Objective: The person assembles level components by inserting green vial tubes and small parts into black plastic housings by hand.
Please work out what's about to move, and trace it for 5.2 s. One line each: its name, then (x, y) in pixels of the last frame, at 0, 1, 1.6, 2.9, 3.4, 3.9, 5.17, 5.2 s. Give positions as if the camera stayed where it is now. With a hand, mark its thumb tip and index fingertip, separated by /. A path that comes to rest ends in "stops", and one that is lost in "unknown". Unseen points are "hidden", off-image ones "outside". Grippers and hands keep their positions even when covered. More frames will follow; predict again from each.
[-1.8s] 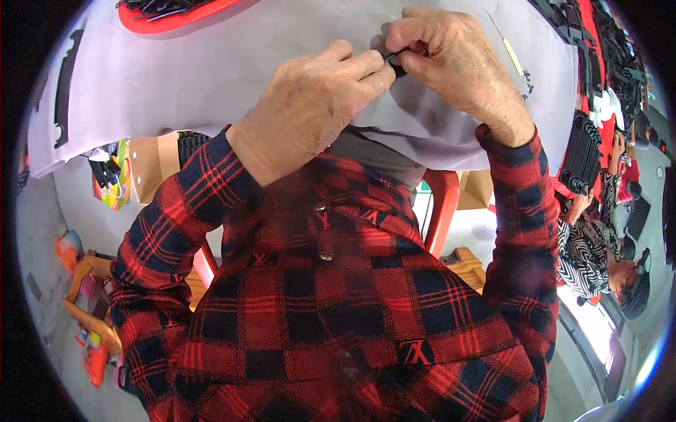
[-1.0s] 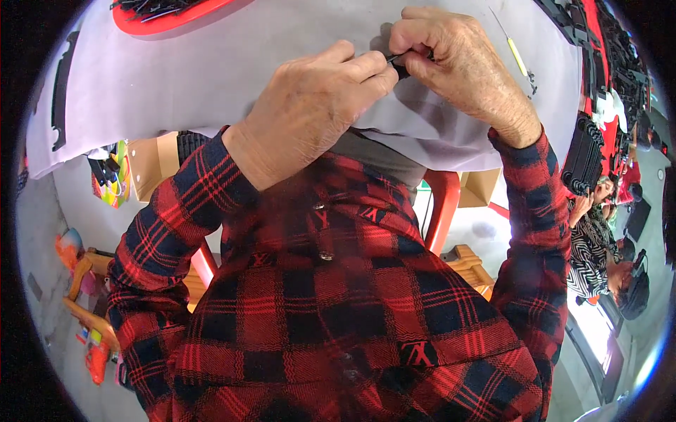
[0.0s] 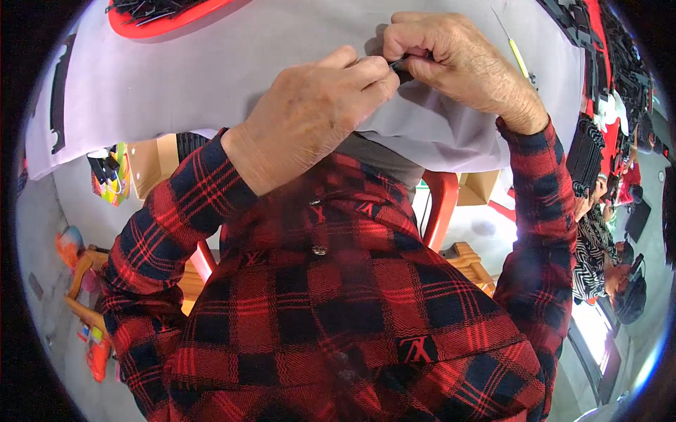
long black plastic housing: (398, 70) (396, 70) (391, 61) (375, 76) (358, 69) (359, 72) (353, 67) (357, 66)
yellow-handled awl: (514, 49) (514, 49) (514, 49) (514, 49) (504, 69) (489, 95) (412, 63) (416, 63)
left hand: (353, 101)/(396, 77) (352, 102)/(394, 78) (353, 101)/(397, 76) (353, 104)/(374, 54) (329, 77)/(378, 18) (337, 77)/(384, 30) (340, 83)/(346, 53) (340, 82)/(346, 53)
right hand: (413, 61)/(400, 55) (405, 67)/(395, 61) (403, 59)/(390, 53) (523, 41)/(524, 30) (509, 31)/(509, 18) (543, 59)/(522, 50) (543, 18)/(479, 55) (560, 28)/(488, 58)

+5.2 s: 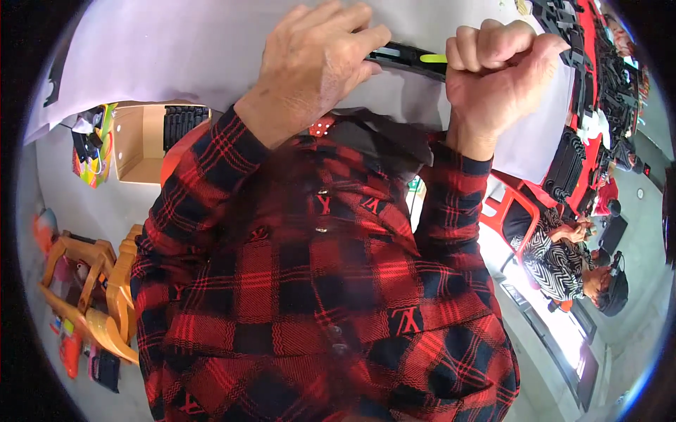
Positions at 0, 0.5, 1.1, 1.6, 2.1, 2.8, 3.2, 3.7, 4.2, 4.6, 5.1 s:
long black plastic housing: (384, 54) (394, 52) (383, 50) (387, 55) (379, 49) (386, 46) (387, 46) (387, 47) (390, 48) (399, 48) (400, 56)
yellow-handled awl: (439, 59) (424, 51) (420, 50) (428, 55) (424, 52) (441, 45) (433, 46) (428, 46) (438, 45) (480, 64) hidden
left hand: (364, 67)/(378, 40) (367, 69)/(381, 41) (370, 66)/(382, 39) (372, 69)/(385, 39) (367, 65)/(378, 37) (373, 64)/(384, 35) (377, 64)/(383, 36) (379, 66)/(387, 36) (382, 64)/(390, 37) (387, 63)/(397, 34) (373, 73)/(379, 40)
right hand: (566, 47)/(504, 64) (553, 48)/(477, 54) (526, 11)/(478, 38) (532, 17)/(478, 44) (525, 15)/(477, 41) (568, 28)/(511, 51) (531, 8)/(481, 38) (527, 4)/(478, 34) outside/(487, 28) (575, 38)/(547, 61) (484, 40)/(496, 31)

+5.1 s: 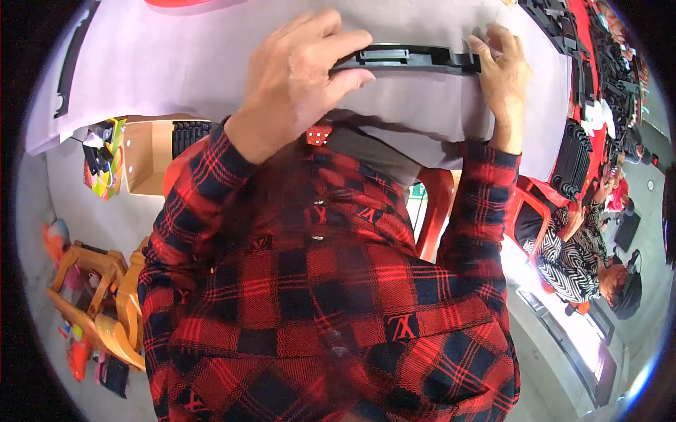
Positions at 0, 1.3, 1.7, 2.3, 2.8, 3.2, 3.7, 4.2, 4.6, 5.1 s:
long black plastic housing: (384, 56) (403, 136) (378, 122) (352, 120) (354, 115) (352, 115) (348, 116) (345, 119) (341, 111) (339, 130)
left hand: (360, 75)/(362, 42) (394, 147)/(410, 121) (374, 126)/(381, 102) (355, 139)/(363, 108) (347, 138)/(357, 113) (345, 127)/(351, 99) (343, 131)/(354, 112) (343, 134)/(353, 116) (341, 122)/(348, 98) (333, 150)/(346, 115)
right hand: (475, 36)/(486, 27) (487, 97)/(485, 55) (413, 140)/(419, 128) (374, 119)/(373, 108) (371, 111)/(368, 101) (367, 109)/(366, 98) (364, 112)/(362, 103) (356, 118)/(352, 108) (357, 105)/(352, 100) (365, 97)/(362, 91)

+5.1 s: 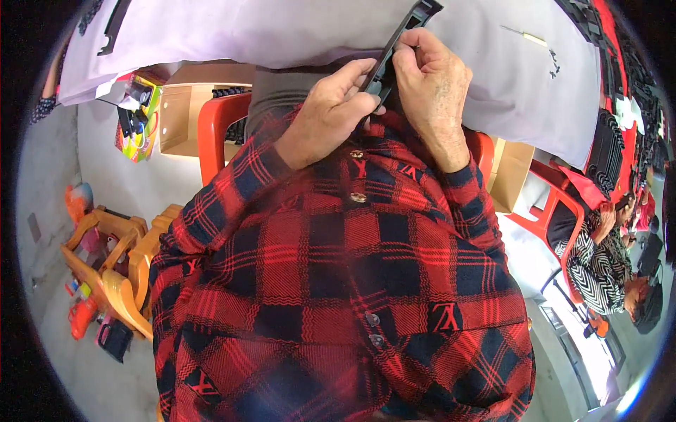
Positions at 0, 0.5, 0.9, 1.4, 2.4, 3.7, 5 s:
long black plastic housing: (379, 78) (381, 69) (380, 57) (376, 51) (370, 58) (369, 60) (368, 54)
left hand: (373, 94)/(386, 67) (371, 78)/(384, 56) (365, 65)/(384, 51) (360, 51)/(375, 74) (354, 51)/(372, 76) (353, 55)/(374, 83) (363, 51)/(358, 64)
right hand: (403, 48)/(400, 44) (403, 44)/(419, 23) (375, 67)/(402, 25) (372, 55)/(399, 22) (373, 60)/(388, 25) (373, 62)/(387, 42) (372, 81)/(384, 50)

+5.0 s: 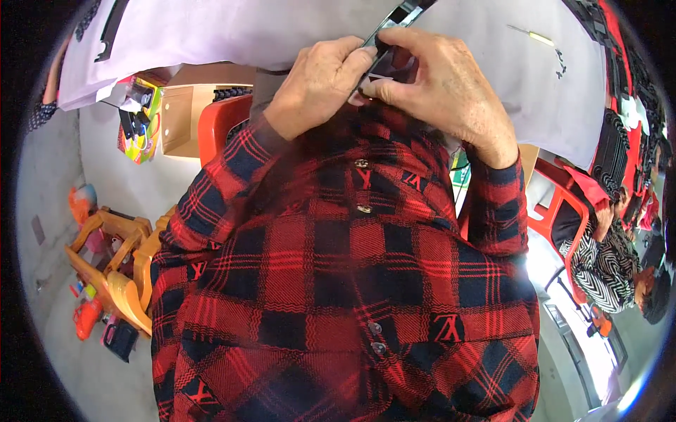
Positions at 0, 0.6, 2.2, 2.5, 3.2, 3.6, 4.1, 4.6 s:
long black plastic housing: (373, 55) (402, 7) (393, 14) stops
left hand: (369, 51)/(363, 64) (382, 14)/(361, 11) (368, 30)/(400, 15) (363, 30)/(395, 14) (369, 27)/(400, 14) (369, 31)/(402, 17) (368, 39)/(402, 20) (370, 38)/(402, 20)
right hand: (377, 84)/(389, 51) (402, 45)/(409, 13) (435, 23)/(443, 11) (433, 6)/outside (425, 9)/(430, 5) (423, 12)/(427, 5) (426, 17)/(427, 12) (424, 15)/(427, 12)

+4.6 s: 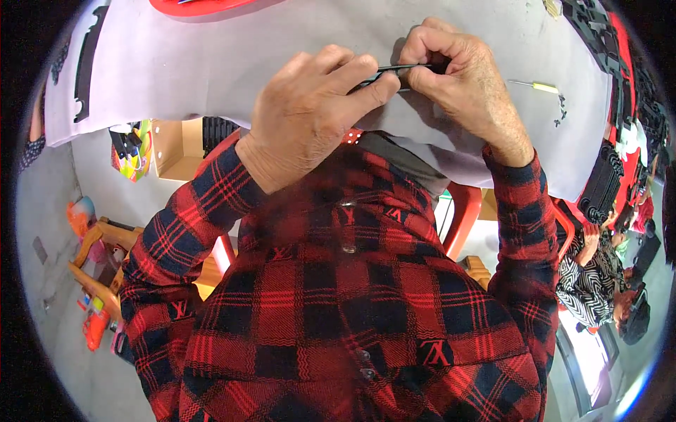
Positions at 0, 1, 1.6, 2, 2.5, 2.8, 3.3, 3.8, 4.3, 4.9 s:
long black plastic housing: (380, 74) (377, 74) (373, 71) (378, 62) (373, 70) (374, 70) (385, 69) (384, 70) (373, 73) (357, 67)
left hand: (353, 103)/(388, 82) (352, 107)/(379, 85) (346, 95)/(381, 77) (360, 86)/(381, 71) (351, 89)/(381, 75) (352, 97)/(386, 79) (360, 88)/(380, 71) (363, 85)/(380, 74) (359, 83)/(374, 38) (335, 84)/(339, 52)
right hand: (414, 70)/(418, 68) (405, 72)/(412, 62) (408, 66)/(412, 60) (402, 61)/(404, 56) (403, 65)/(411, 62) (408, 66)/(411, 64) (433, 55)/(430, 52) (418, 99)/(420, 75) (401, 98)/(401, 72) (397, 84)/(399, 64)

